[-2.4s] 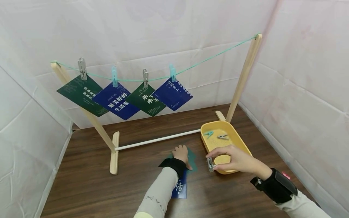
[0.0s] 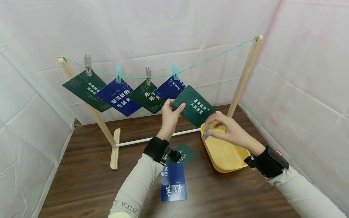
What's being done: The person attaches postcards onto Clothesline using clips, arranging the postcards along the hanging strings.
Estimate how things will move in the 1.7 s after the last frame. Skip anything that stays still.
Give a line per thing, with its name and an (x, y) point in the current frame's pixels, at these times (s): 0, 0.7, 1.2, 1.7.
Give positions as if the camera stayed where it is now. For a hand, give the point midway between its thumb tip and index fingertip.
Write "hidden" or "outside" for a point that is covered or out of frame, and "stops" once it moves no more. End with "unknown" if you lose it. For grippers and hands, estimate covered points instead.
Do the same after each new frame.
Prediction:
green postcard with small white text: (193, 106) (201, 105) (197, 94) (197, 88)
gray clothespin: (206, 131) (207, 105) (208, 80) (198, 55)
left hand: (183, 104) (193, 107) (191, 100) (190, 95)
right hand: (209, 128) (210, 102) (211, 78) (200, 55)

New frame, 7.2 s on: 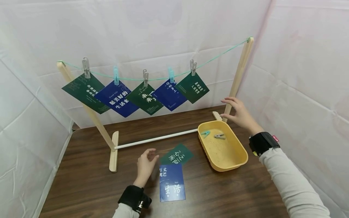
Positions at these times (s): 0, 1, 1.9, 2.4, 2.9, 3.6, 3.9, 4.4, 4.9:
light blue clothespin: (206, 134) (206, 134) (206, 134) (204, 135) (206, 133) (209, 129) (211, 127) (202, 144) (201, 157)
left hand: (159, 151) (167, 162) (162, 169) (160, 171) (161, 170) (169, 165) (171, 167) stops
right hand: (221, 108) (208, 119) (206, 133) (205, 135) unknown

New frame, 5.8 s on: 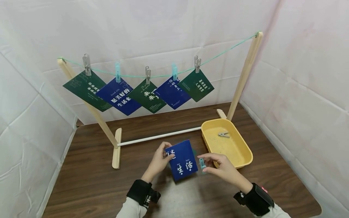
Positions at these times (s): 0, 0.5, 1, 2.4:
blue postcard with large white characters: (182, 160) (186, 141) (199, 120) (221, 78)
light blue clothespin: (202, 165) (207, 164) (223, 143) (225, 46)
left hand: (175, 149) (178, 136) (190, 118) (208, 79)
right hand: (201, 162) (208, 159) (225, 141) (226, 46)

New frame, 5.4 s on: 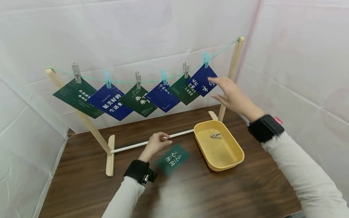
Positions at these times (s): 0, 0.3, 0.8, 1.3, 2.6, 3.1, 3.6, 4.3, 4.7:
gray clothespin: (216, 136) (216, 136) (216, 136) (216, 136) hidden hidden (214, 138) (231, 153) (239, 161)

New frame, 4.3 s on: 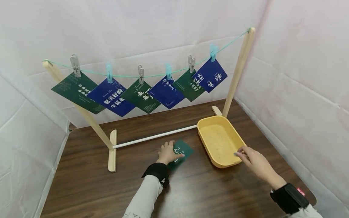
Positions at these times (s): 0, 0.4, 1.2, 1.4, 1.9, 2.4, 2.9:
green postcard with four large white characters: (178, 154) (180, 153) (176, 153) (184, 140) (212, 108) (230, 78) (232, 69)
gray clothespin: (238, 154) (247, 162) (244, 164) (248, 159) (256, 133) (268, 71) (253, 27)
left hand: (180, 146) (179, 150) (174, 148) (177, 140) (206, 113) (224, 88) (228, 78)
right hand: (236, 151) (247, 159) (246, 160) (248, 152) (258, 132) (269, 71) (253, 28)

